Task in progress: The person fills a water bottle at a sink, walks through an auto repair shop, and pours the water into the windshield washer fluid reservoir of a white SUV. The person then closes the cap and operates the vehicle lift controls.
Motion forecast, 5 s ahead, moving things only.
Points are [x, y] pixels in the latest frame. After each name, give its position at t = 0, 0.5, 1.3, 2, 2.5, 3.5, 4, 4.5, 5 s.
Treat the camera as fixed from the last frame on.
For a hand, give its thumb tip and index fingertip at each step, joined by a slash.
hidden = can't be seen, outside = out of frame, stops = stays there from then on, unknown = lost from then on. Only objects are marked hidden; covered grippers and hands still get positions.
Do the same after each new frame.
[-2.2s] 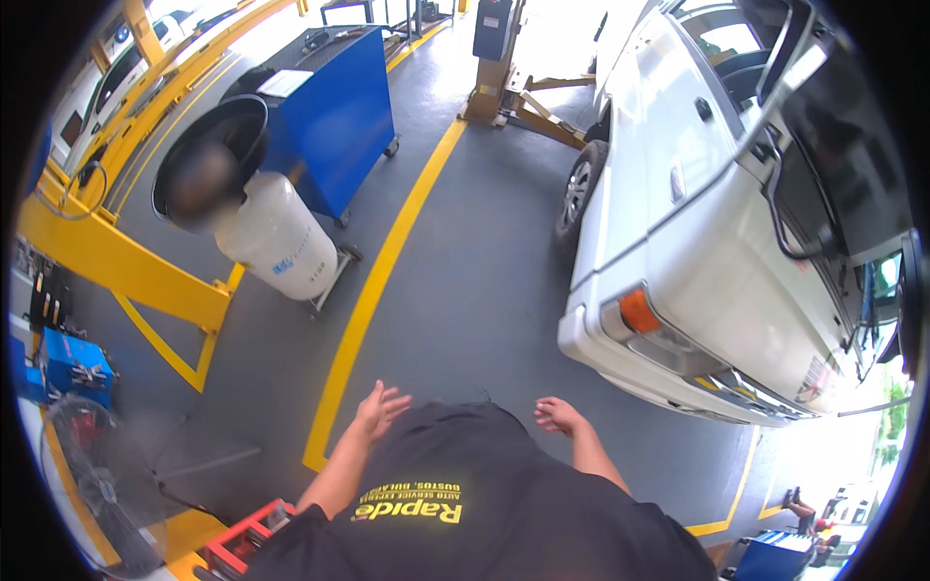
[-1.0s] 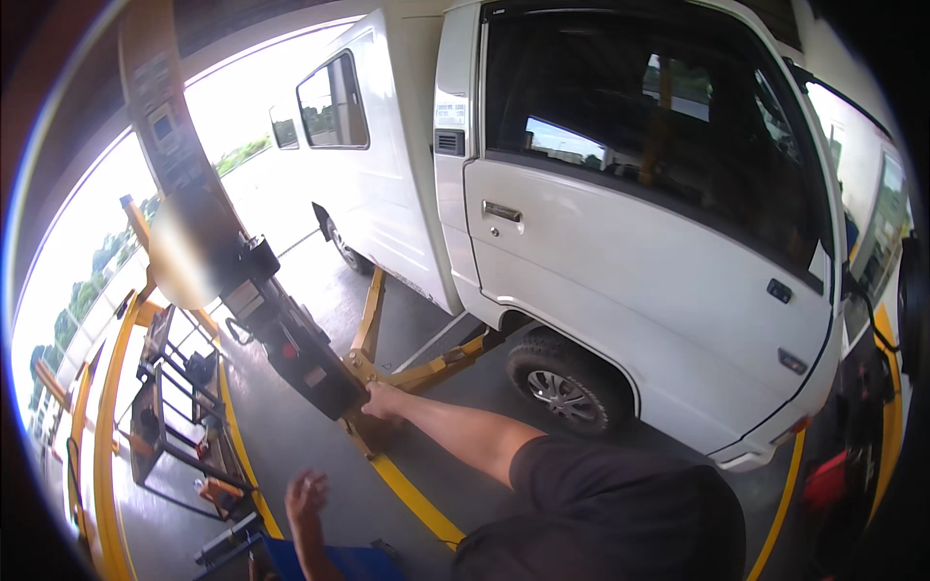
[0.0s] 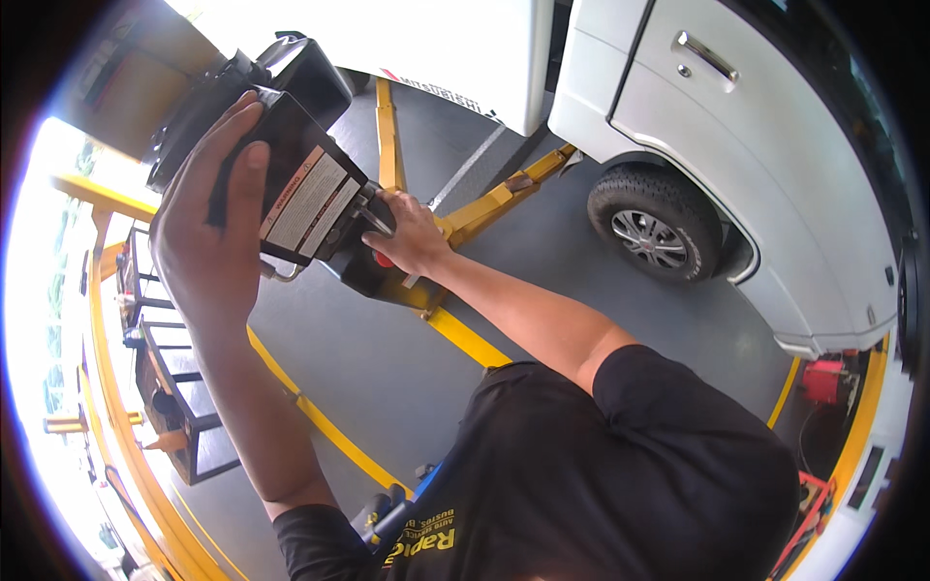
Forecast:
left hand: [262, 147]/[254, 112] [247, 153]/[244, 115] [243, 153]/[237, 115] [239, 152]/[240, 115] [236, 149]/[238, 113] [239, 141]/[239, 108] [242, 140]/[242, 108] [247, 140]/[249, 109] [252, 141]/[250, 110]

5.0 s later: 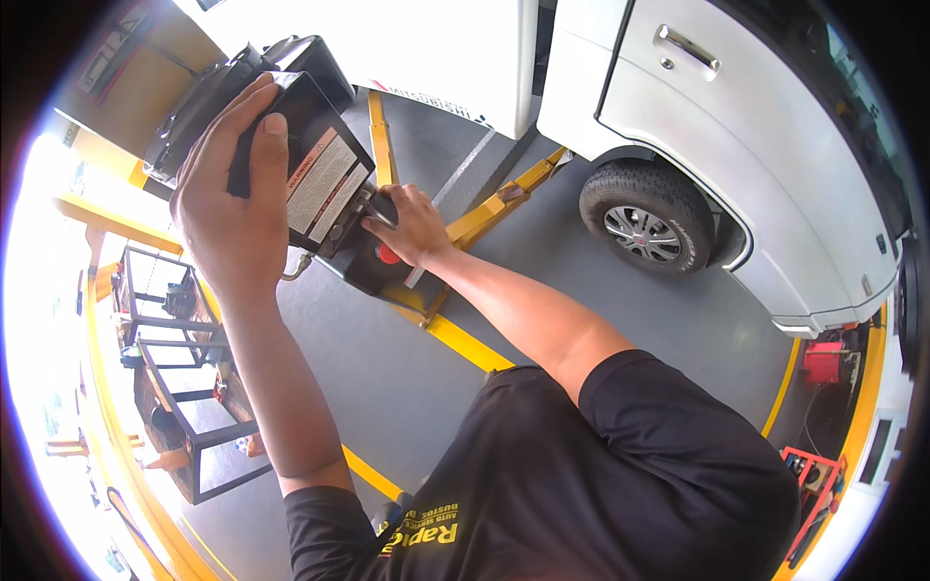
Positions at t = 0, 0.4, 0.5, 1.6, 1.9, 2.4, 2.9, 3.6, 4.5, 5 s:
left hand: [273, 115]/[270, 88] [272, 115]/[270, 91] [270, 115]/[269, 91] [261, 118]/[265, 91] [253, 120]/[264, 89] [257, 116]/[261, 93] [252, 118]/[256, 94] [260, 121]/[260, 94] [264, 122]/[264, 93] unknown

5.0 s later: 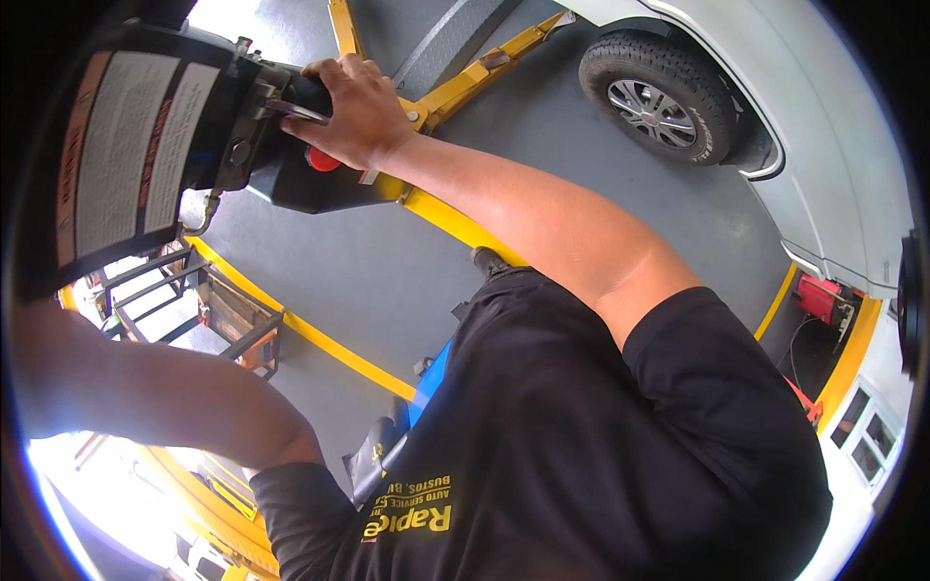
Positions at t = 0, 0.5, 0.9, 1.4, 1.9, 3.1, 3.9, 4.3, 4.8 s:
short yellow lift arm: [487, 67] [487, 67] [487, 67] [487, 67] [487, 67] [480, 71] [465, 69] [462, 62] [449, 65]
round lift pad with metal stem: hidden hidden hidden hidden hidden [583, 3] [527, 32] [519, 31] [517, 31]
metal lift lowering lever: [298, 107] [290, 108] [322, 107] [322, 107] hidden hidden hidden hidden hidden
right hand: [286, 129]/[311, 76] [280, 139]/[299, 77] [515, 171]/[499, 173] [623, 177]/[620, 180] [566, 100]/[563, 102] [555, 14]/[573, 19] [502, 55]/[520, 57] [516, 28]/[528, 13] [534, 42]/[536, 37]

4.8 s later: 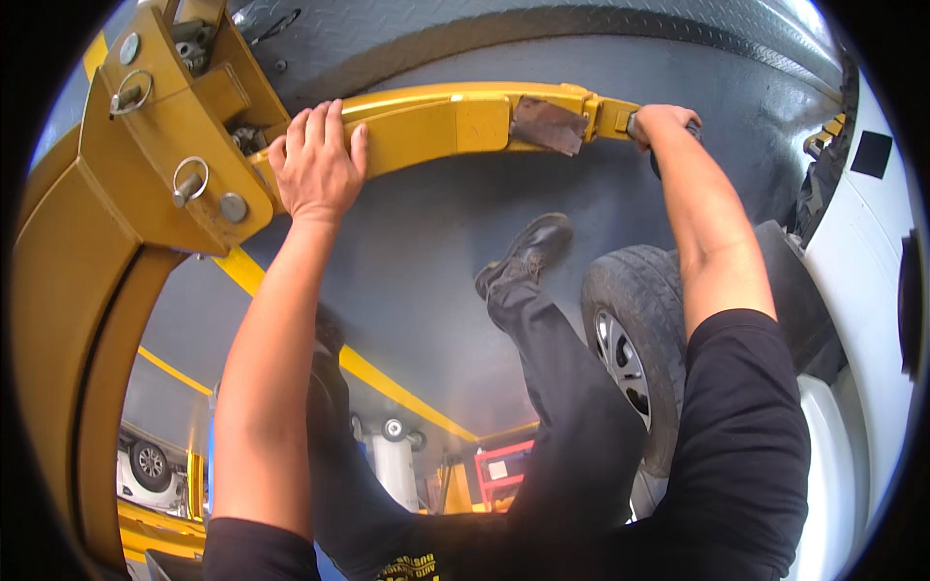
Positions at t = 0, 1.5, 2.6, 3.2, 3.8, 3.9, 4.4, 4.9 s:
short yellow lift arm: [458, 119] [455, 284] [372, 326] [340, 364] [340, 364] [340, 364] hidden hidden
round lift pad with metal stem: [661, 137] [524, 359] [400, 374] [410, 407] hidden hidden hidden hidden
left hand: [360, 127]/[336, 103] [432, 236]/[443, 200] [352, 300]/[372, 273] [388, 411]/[387, 401] [315, 389]/[313, 347] [222, 375]/[227, 330] [127, 284]/[148, 245] unknown
right hand: [647, 153]/[657, 140] [511, 314]/[516, 316] [386, 354]/[397, 344] [574, 405]/[570, 402] [562, 509]/[550, 510] [593, 507]/[580, 505] [671, 481]/[666, 454] unknown

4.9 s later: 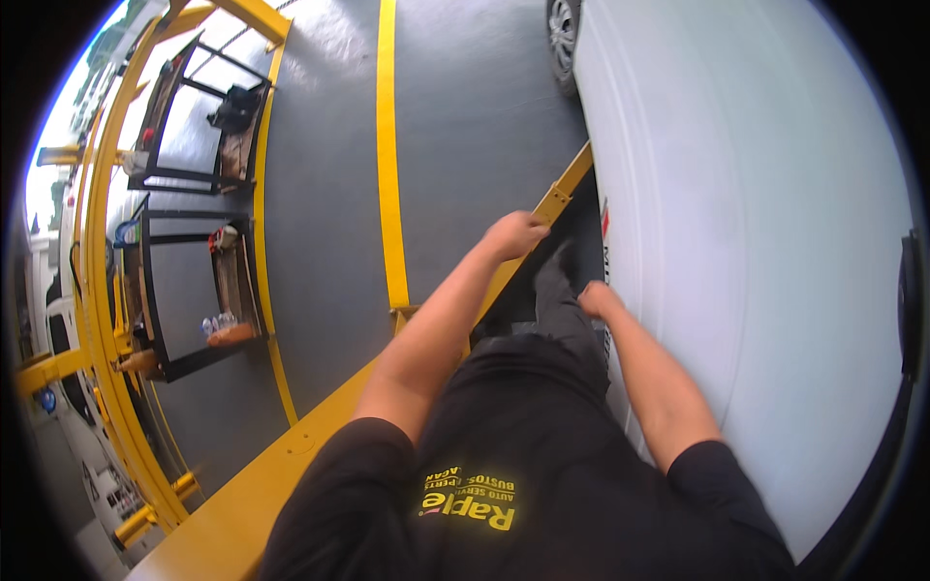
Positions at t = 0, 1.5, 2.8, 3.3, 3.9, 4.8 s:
long yellow lift arm: [549, 211] [547, 208] [399, 138] hidden hidden hidden
left hand: [547, 233]/[543, 226] [468, 172]/[470, 176] [331, 132]/[337, 138] [301, 127]/[306, 140] [332, 39]/[334, 47] outside
right hand: [584, 296]/[583, 296] [599, 138]/[606, 143] [464, 96]/[468, 104] [509, 71]/[514, 82] outside outside

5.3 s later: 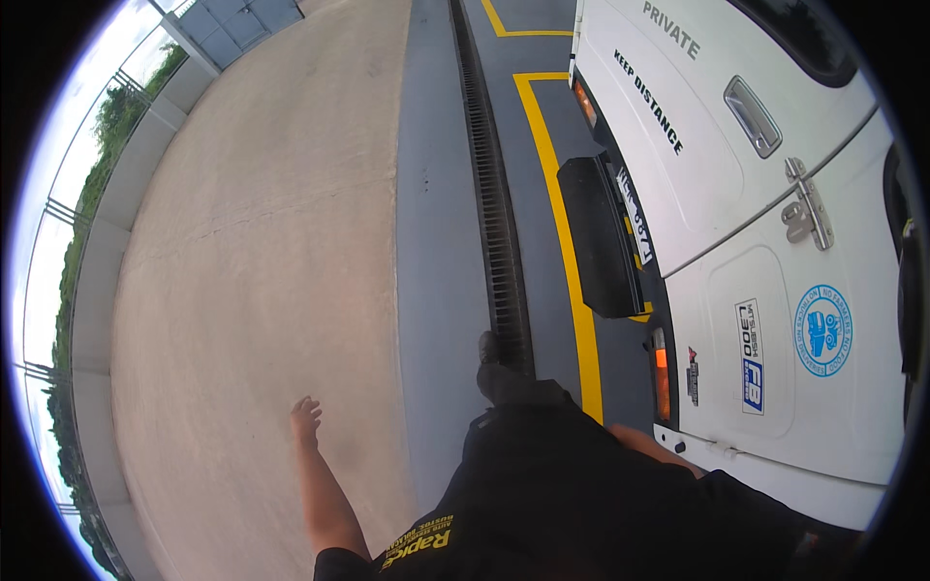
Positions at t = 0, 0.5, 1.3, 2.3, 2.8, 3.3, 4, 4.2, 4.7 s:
long yellow lift arm: hidden hidden [753, 132] [753, 132] [753, 132] [753, 132] [749, 159] [742, 161] [742, 149]
left hand: [309, 400]/[309, 394] [359, 340]/[364, 351] [397, 85]/[399, 93] [536, 17]/[533, 20] [613, 15]/[611, 15] [712, 45]/[711, 49] [729, 97]/[726, 100] [741, 96]/[739, 102] [743, 101]/[740, 105]
right hand: [598, 431]/[598, 431] [520, 208]/[521, 217] [515, 106]/[514, 112] [594, 69]/[589, 73] [653, 75]/[650, 77] [719, 95]/[715, 96] [745, 181]/[741, 185] [745, 192]/[741, 198] [741, 171]/[734, 178]

